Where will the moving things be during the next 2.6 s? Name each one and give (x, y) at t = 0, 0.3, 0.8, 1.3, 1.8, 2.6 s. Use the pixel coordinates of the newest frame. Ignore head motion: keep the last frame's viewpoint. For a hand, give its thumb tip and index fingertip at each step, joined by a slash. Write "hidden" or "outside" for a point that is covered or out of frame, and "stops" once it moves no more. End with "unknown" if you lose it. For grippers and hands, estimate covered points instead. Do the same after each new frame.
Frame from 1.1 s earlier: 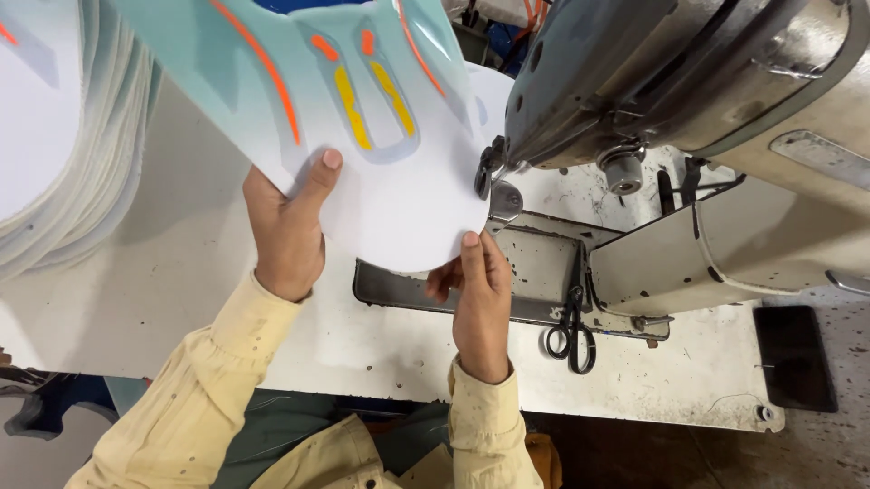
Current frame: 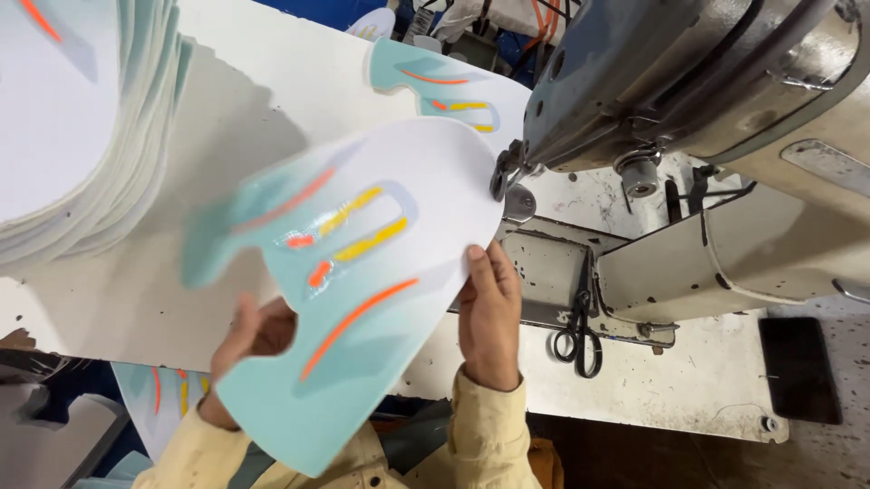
teal and white shoe upper: (356, 234) (368, 229) (390, 193) (400, 146) (389, 120) (404, 84)
left hand: (267, 316)/(334, 299) (352, 385)/(355, 303) (398, 340)/(379, 271) (418, 277)/(387, 206) (430, 216)/(399, 155) (437, 163)/(408, 109)
right hand: (474, 249)/(460, 230) (485, 236)/(468, 215) (493, 237)/(471, 220) (491, 240)/(471, 222) (486, 243)/(460, 241) (747, 293)/(801, 287)

